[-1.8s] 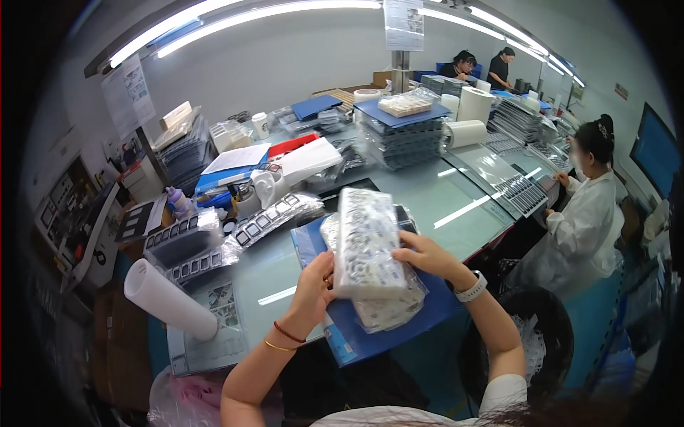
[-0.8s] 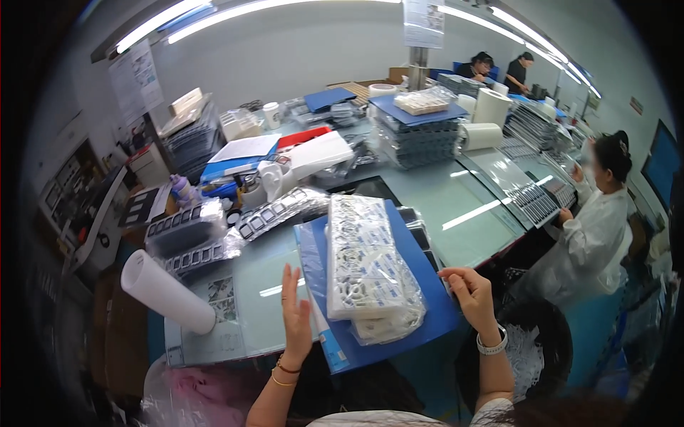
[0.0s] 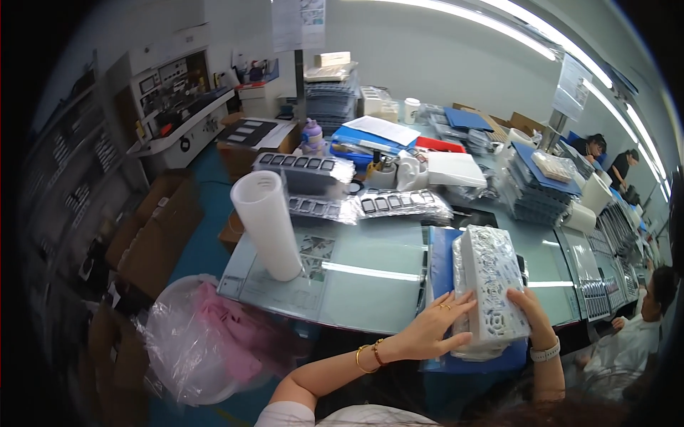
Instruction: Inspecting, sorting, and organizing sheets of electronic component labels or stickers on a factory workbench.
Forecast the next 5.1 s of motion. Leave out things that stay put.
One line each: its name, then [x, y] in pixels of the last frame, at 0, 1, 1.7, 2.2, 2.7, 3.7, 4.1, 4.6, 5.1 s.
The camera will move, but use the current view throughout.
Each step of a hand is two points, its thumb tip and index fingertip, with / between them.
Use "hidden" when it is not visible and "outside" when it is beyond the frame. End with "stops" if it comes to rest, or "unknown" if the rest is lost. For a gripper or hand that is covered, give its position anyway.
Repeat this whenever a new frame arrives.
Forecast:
white film roll: [267, 226] [439, 234] [627, 332] [506, 358] [492, 361] hidden hidden [549, 332] hidden
left hand: [466, 335]/[471, 292] [387, 255]/[355, 194] [501, 303]/[515, 283] [509, 301]/[505, 281] [488, 294]/[495, 276] [501, 299]/[497, 279] [506, 299]/[502, 280] [514, 297]/[504, 281] [504, 301]/[517, 287]
right hand: [511, 291]/[501, 286] [456, 310]/[486, 250] [604, 367]/[613, 367] [473, 355]/[475, 356] [454, 365]/[452, 366] [456, 342]/[458, 340] [459, 346]/[462, 343] [403, 376]/[404, 375] [409, 349]/[407, 351]

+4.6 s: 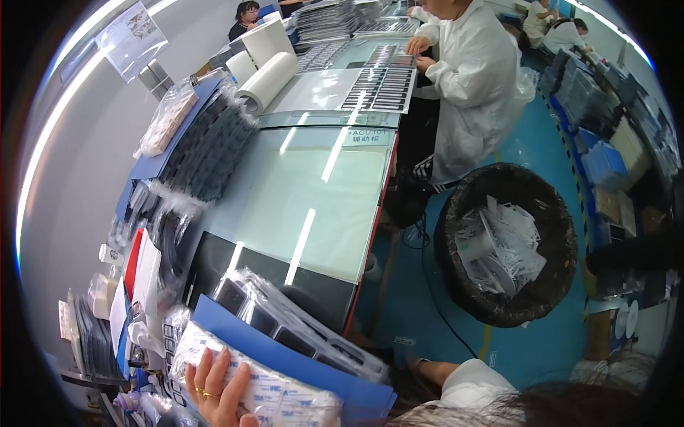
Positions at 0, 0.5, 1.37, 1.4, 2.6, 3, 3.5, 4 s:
left hand: [254, 412]/[242, 371] [263, 412]/[247, 374] outside/[211, 413] [230, 424]/[213, 407] [291, 369]/[283, 355] [305, 373]/[299, 360] [324, 374]/[320, 362] [335, 375]/[330, 363]
right hand: [393, 350]/[393, 346] [357, 355]/[360, 353] [323, 310]/[327, 312] [304, 324]/[307, 323] [272, 364]/[271, 365] [274, 364]/[274, 365] stops

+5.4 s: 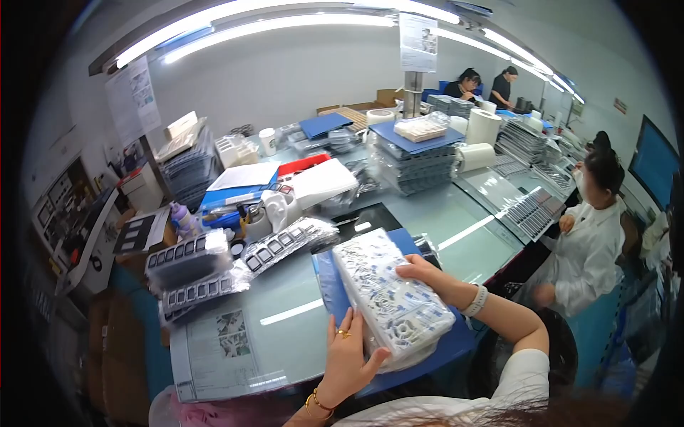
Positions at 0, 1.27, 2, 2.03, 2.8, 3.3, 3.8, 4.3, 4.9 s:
wrapped block of white 3M stickers: [391, 290] [406, 274] [407, 274] [406, 274] [347, 253] stops
loose plastic bag of white stickers: [395, 358] [392, 308] [390, 312] [387, 312] hidden hidden hidden hidden hidden
blue clipboard folder: [390, 310] [192, 341] [259, 220] [260, 218] [277, 245] [273, 267] [250, 293] [259, 291] [258, 292]
left hand: [393, 350]/[359, 313] [199, 383]/[203, 370] [223, 252]/[235, 243] [225, 246]/[237, 237] [239, 281]/[255, 269] [253, 283]/[270, 269] unknown
right hand: [396, 269]/[396, 266] [422, 252]/[412, 249] [421, 258]/[418, 253] [422, 259]/[419, 253] [374, 239]/[364, 243] [293, 284]/[295, 288] [302, 308]/[328, 311] [317, 297]/[335, 297] [316, 302]/[330, 304]

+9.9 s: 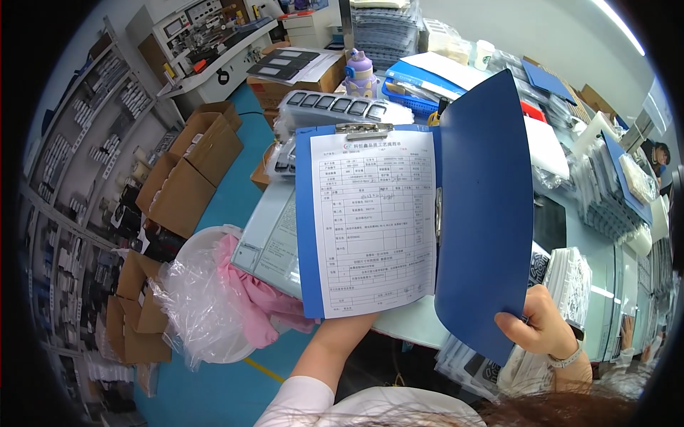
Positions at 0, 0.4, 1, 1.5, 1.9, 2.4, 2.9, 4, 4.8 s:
blue clipboard folder: [424, 218] [425, 219] [433, 220] [475, 198] [536, 55] [467, 54] [448, 86] [457, 88] [457, 88]
thick stack of black label sheets: [479, 366] [479, 366] [479, 366] [479, 366] [479, 366] [479, 366] [479, 366] [479, 366] [529, 338]
right hand: [498, 320]/[506, 326] [497, 321]/[503, 327] [500, 312]/[506, 323] [525, 283]/[514, 278] [583, 113]/[579, 105] [492, 75]/[493, 72] [474, 106]/[467, 114] [560, 332]/[548, 323] [535, 364]/[534, 346]

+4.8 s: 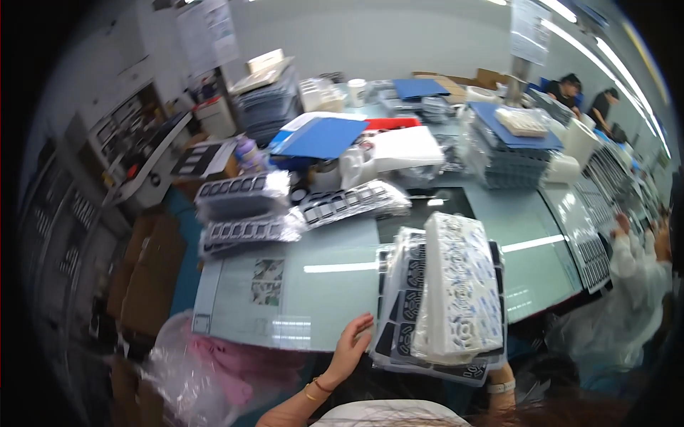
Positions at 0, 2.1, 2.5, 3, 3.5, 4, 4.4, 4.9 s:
wrapped block of white 3M stickers: [464, 283] [224, 289] [196, 288] [192, 285] [186, 281] stops
loose plastic bag of white stickers: [427, 326] [207, 332] hidden hidden hidden hidden hidden hidden
thick stack of black label sheets: [427, 304] [238, 313] [222, 311] [220, 304] [225, 298] stops
thin stack of black label sheets: hidden [389, 304] [389, 304] [389, 304] [382, 310] [394, 313] [419, 298] [407, 274]
left hand: [362, 328]/[369, 319] [212, 350]/[215, 337] [190, 345]/[191, 339] [226, 363]/[225, 354] [250, 371]/[255, 364] [367, 353]/[365, 345] [390, 333]/[377, 305] [173, 290]/[161, 288]
right hand: [489, 327]/[482, 313] [291, 239]/[286, 246] [253, 246]/[250, 258] [246, 241]/[246, 245] [359, 275]/[373, 264] [432, 308]/[444, 309] [472, 296]/[470, 283] [444, 266]/[437, 249]

